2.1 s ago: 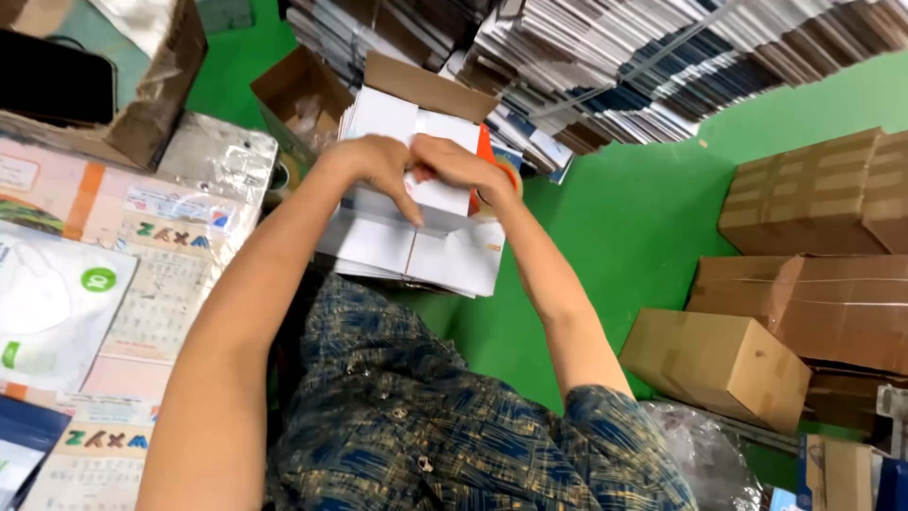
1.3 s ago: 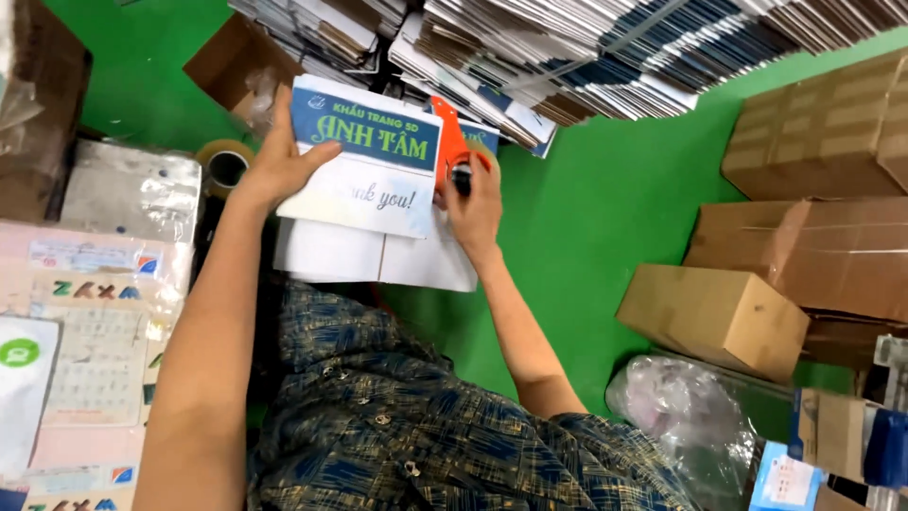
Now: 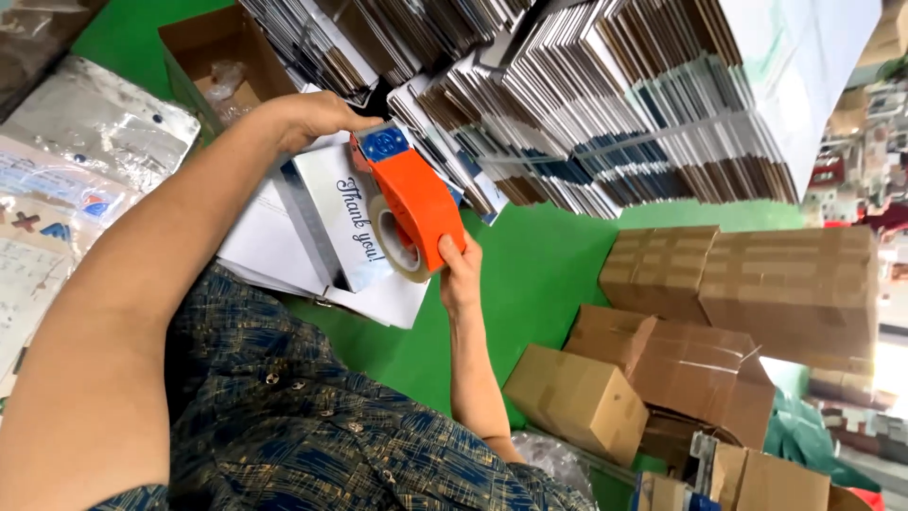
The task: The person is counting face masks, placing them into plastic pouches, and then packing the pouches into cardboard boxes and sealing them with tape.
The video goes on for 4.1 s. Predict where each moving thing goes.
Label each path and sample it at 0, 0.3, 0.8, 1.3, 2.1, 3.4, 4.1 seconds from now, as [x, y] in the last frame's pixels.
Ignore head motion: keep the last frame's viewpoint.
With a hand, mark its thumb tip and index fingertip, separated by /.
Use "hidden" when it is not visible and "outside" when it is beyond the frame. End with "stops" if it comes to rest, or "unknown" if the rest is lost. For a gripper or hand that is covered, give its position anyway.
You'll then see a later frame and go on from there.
white printed Thank you box: [348, 213] [347, 205] [348, 203] [354, 202] [385, 183] hidden hidden
orange tape dispenser: [409, 199] [406, 188] [415, 198] [445, 221] [462, 343] [495, 315] [529, 284]
white printed Thank you box: hidden hidden hidden [444, 235] [444, 235] [444, 235] [475, 214]
left hand: [381, 124]/[371, 141] [373, 117]/[363, 96] [349, 143]/[312, 125] [321, 128]/[327, 127] [349, 143]/[351, 119] [462, 208]/[485, 100] [374, 234]/[422, 205]
right hand: [445, 238]/[434, 221] [440, 227]/[430, 213] [442, 221]/[436, 210] [443, 236]/[431, 228] [476, 374]/[471, 357] [484, 337]/[481, 321] [503, 296]/[522, 290]

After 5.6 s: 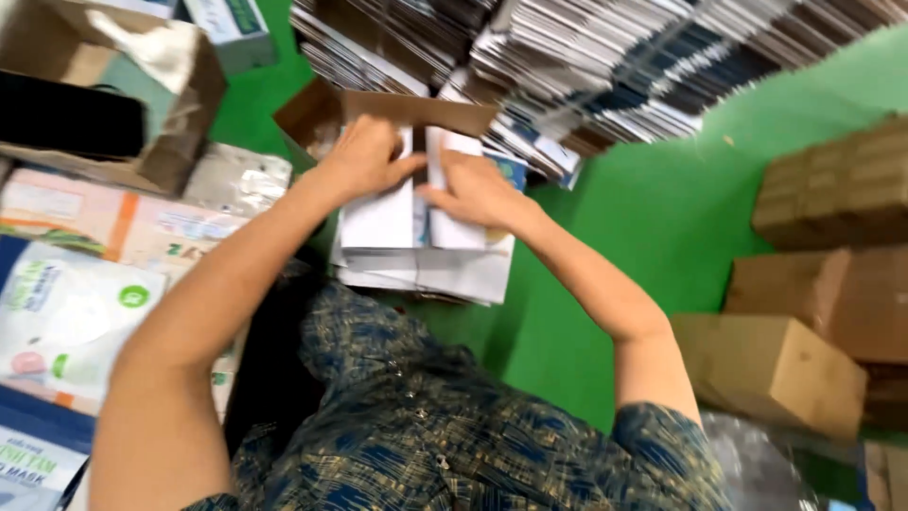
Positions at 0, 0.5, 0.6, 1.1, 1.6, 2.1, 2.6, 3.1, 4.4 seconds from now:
orange tape dispenser: hidden [481, 208] [481, 208] [480, 193] [536, 158] [390, 164] [396, 190] [377, 186] [468, 207]
white printed Thank you box: [418, 177] [396, 187] [393, 190] [387, 189] [387, 196] [398, 216] [380, 248] [380, 241] [379, 207]
left hand: [419, 164]/[391, 161] [385, 207]/[310, 108] [385, 202]/[290, 121] [360, 173]/[306, 117] [358, 178]/[313, 130] [318, 161]/[329, 149] [314, 189]/[331, 177] [365, 202]/[356, 165] [368, 271]/[375, 197]
right hand: [423, 193]/[438, 159] [443, 145]/[435, 112] [448, 117]/[454, 67] [449, 214]/[459, 191] [574, 182]/[573, 162] [435, 164]/[422, 160] [386, 182]/[396, 189] [360, 176]/[372, 188] [448, 234]/[460, 219]

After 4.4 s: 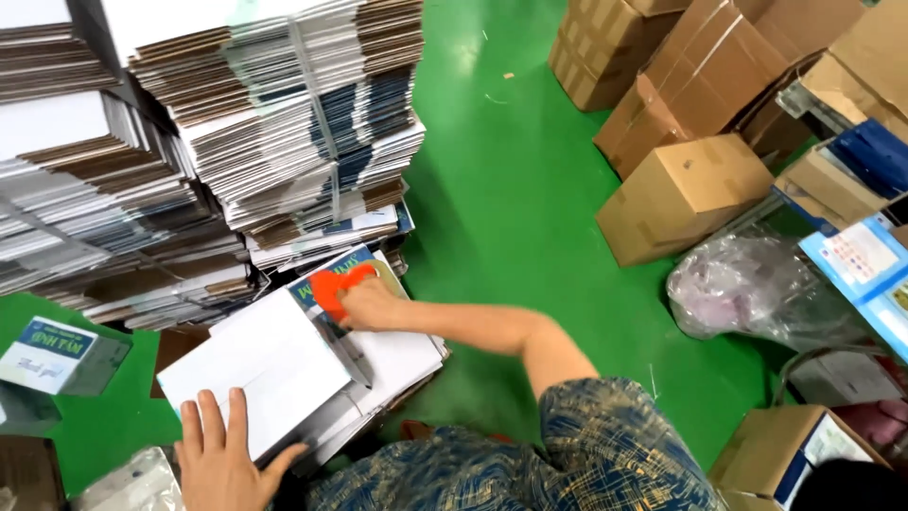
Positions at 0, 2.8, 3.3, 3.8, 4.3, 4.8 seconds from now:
orange tape dispenser: [340, 288] [385, 240] stops
white printed Thank you box: [258, 376] [280, 281] stops
right hand: [345, 323]/[343, 303] outside/[280, 506] [381, 478]/[372, 481] [415, 498]/[410, 495] [409, 498]/[400, 501] outside

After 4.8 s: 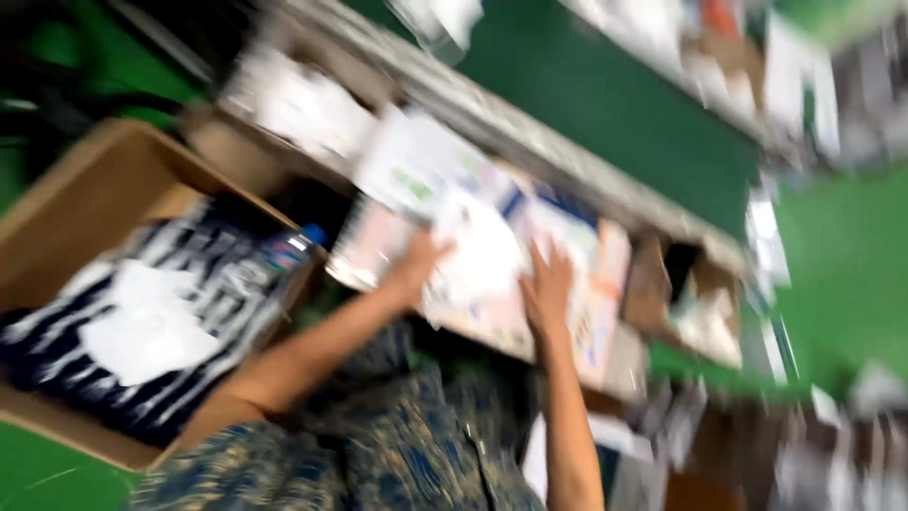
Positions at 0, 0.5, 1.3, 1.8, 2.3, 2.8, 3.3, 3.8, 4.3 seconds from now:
bunch of white face masks: [475, 255] [498, 274] [530, 242] [469, 328] [492, 304] [494, 311] [510, 301] hidden hidden
white and blue mask pouch: [433, 170] [433, 170] [433, 170] [433, 170] [433, 170] [419, 245] [505, 320] [523, 320] [542, 316]
left hand: [453, 252]/[445, 235] [488, 251]/[486, 225] [507, 274]/[509, 248] [465, 345]/[465, 302] [476, 282]/[477, 272] [457, 281]/[458, 276] [521, 302]/[530, 258] [527, 326]/[535, 304] [545, 311]/[541, 306]
right hand: [519, 280]/[536, 247] [510, 251]/[515, 214] [530, 276]/[571, 263] [458, 342]/[469, 316] [470, 323]/[494, 298] [484, 322]/[496, 307] [517, 321]/[524, 298] [528, 342]/[527, 327] [546, 322]/[555, 321]

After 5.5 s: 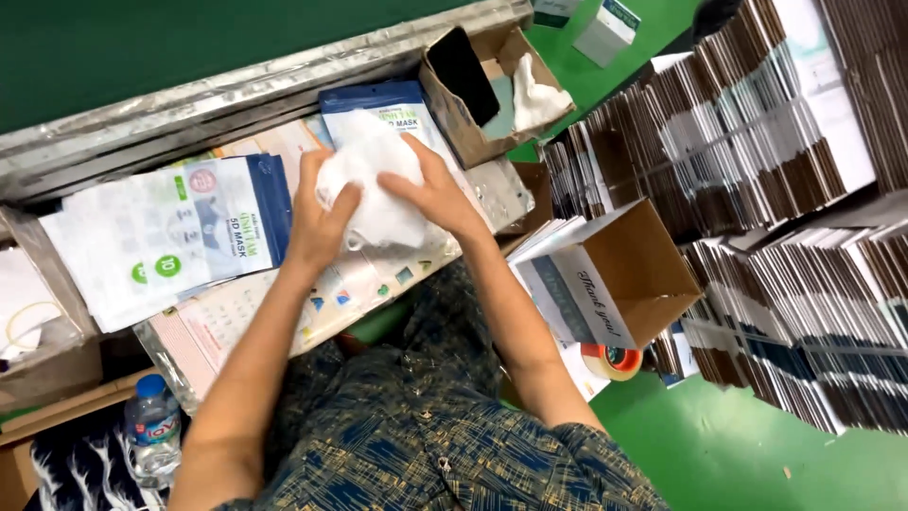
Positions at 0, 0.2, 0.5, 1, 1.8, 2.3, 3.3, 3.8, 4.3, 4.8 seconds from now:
bunch of white face masks: [372, 185] [522, 307] [407, 234] [361, 276] [377, 249] [353, 275] hidden hidden hidden hidden
white and blue mask pouch: [199, 227] [199, 227] [199, 227] [199, 227] [186, 258] [236, 275] [354, 316] [393, 274] [391, 256] [380, 176]
left hand: [353, 188]/[338, 162] [285, 237]/[312, 204] [366, 289]/[372, 229] [375, 289]/[322, 227] [285, 223]/[262, 210] [307, 261]/[300, 258] [371, 304]/[364, 274] [400, 251]/[389, 251] [392, 233]/[388, 225] [194, 100]/outside
right hand: [392, 179]/[391, 136] [456, 221]/[454, 182] [417, 225]/[429, 199] [381, 266]/[378, 231] [369, 260]/[379, 235] [349, 286]/[350, 254] [388, 299]/[372, 283] [417, 250]/[421, 243] [416, 232]/[418, 222] [396, 188]/[436, 137]

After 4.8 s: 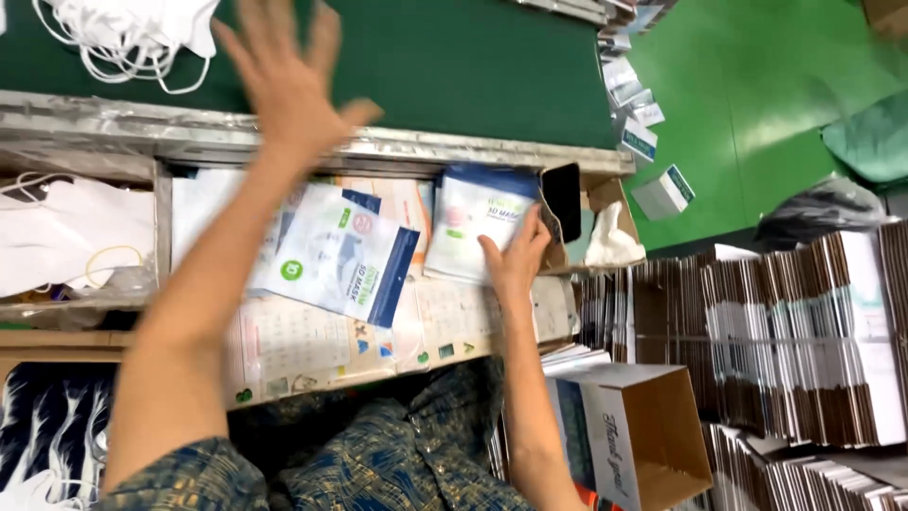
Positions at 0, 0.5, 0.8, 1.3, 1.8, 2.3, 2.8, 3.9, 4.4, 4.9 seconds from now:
bunch of white face masks: [128, 31] [282, 51] [450, 266] [448, 269] [427, 306] [450, 285] [451, 269] hidden hidden hidden
white and blue mask pouch: [343, 255] [343, 255] [343, 255] [343, 255] [343, 255] [343, 255] [388, 243] [446, 352] [478, 284] [483, 230]
left hand: [375, 112]/[325, 9] [264, 86]/[262, 71] [415, 256]/[424, 218] [431, 319]/[432, 278] [425, 325]/[417, 284] [419, 273]/[411, 258] [407, 258]/[404, 255] [426, 316]/[427, 298] [446, 230]/[443, 243] [390, 270]/[377, 223]
right hand: [485, 238]/[539, 210] [462, 239]/[492, 203] [468, 272]/[474, 227] [467, 284]/[486, 266] [426, 310]/[442, 267] [428, 307]/[437, 281] [429, 277]/[436, 256] [450, 337]/[459, 301] [488, 302]/[547, 262] [496, 227]/[534, 202]

